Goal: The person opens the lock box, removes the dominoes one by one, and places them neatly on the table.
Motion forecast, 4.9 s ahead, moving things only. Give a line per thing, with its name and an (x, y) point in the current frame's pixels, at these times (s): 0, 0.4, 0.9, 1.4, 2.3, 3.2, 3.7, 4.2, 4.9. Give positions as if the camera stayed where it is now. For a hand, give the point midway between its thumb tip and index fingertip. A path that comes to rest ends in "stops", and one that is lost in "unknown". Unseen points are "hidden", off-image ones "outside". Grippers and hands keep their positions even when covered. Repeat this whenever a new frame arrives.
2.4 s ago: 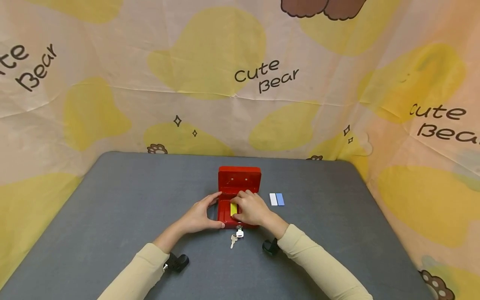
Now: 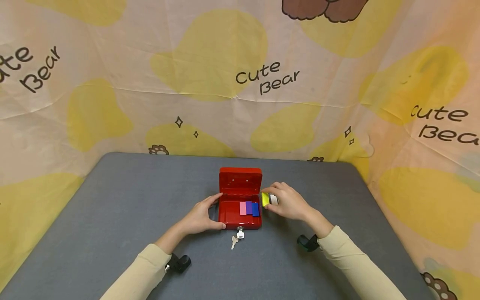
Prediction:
yellow domino: (265, 199) (274, 199) (282, 199) (286, 198) stops
right hand: (261, 201) (271, 200) (278, 199) (282, 199) (284, 201) (283, 200) (276, 198) (263, 199) (249, 200)

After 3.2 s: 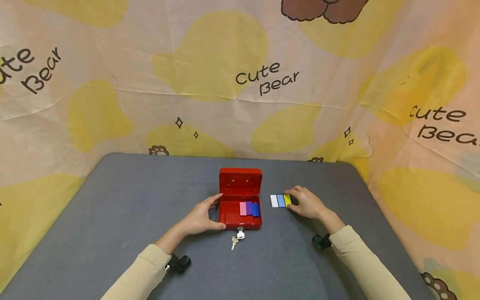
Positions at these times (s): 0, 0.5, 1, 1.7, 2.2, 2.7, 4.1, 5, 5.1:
pink domino: (243, 208) (243, 208) (243, 208) (243, 208) (243, 208) (242, 209) (233, 210) stops
purple domino: (249, 208) (249, 208) (249, 208) (249, 208) (249, 208) (249, 211) (239, 213) stops
dark blue domino: (256, 210) (256, 210) (256, 210) (256, 210) (256, 210) (256, 210) (245, 215) stops
right hand: (283, 200) (276, 198) (263, 199) (249, 200) (242, 202) (238, 203) (228, 207) (241, 209) (241, 209)

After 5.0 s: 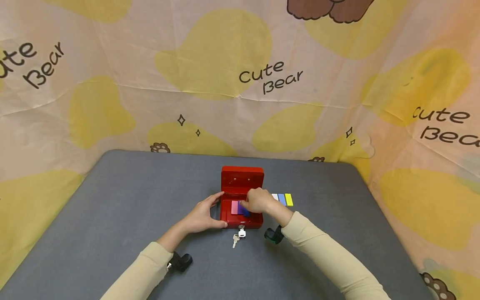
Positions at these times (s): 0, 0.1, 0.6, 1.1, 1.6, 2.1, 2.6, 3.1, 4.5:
pink domino: (235, 208) (234, 208) (229, 208) (225, 208) stops
purple domino: (241, 209) (240, 209) (236, 208) (231, 208) stops
right hand: (243, 207) (243, 208) (238, 208) (233, 208) (234, 204) (228, 203) (221, 208) stops

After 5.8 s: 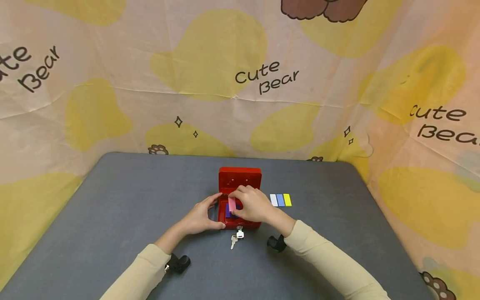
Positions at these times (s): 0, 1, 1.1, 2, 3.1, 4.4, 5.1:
pink domino: (232, 204) (256, 200) (258, 200) (275, 199) (292, 199) stops
right hand: (228, 205) (252, 202) (254, 202) (271, 200) (289, 200) stops

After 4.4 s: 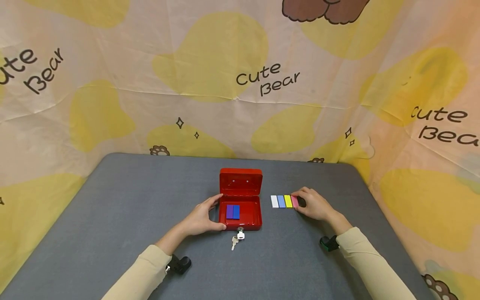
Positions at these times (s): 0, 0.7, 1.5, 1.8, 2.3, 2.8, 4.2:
right hand: (291, 202) (290, 200) (276, 198) (265, 199) (251, 201) (238, 205) (225, 212)

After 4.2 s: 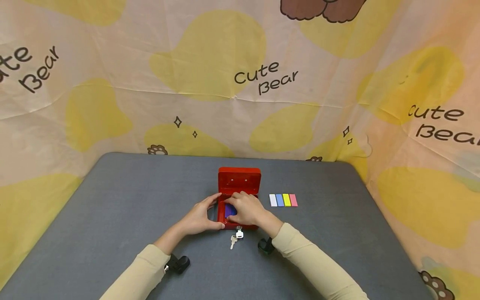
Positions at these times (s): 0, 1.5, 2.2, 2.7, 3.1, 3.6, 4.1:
purple domino: (229, 211) (228, 211) (235, 207) (243, 202) (251, 201) (263, 199) (272, 200)
right hand: (223, 211) (224, 210) (229, 208) (238, 203) (247, 202) (259, 201) (268, 201)

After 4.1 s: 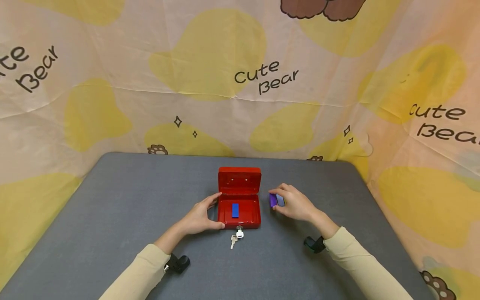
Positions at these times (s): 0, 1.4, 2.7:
purple domino: (273, 200) (296, 198) (300, 200)
right hand: (269, 201) (292, 199) (295, 200)

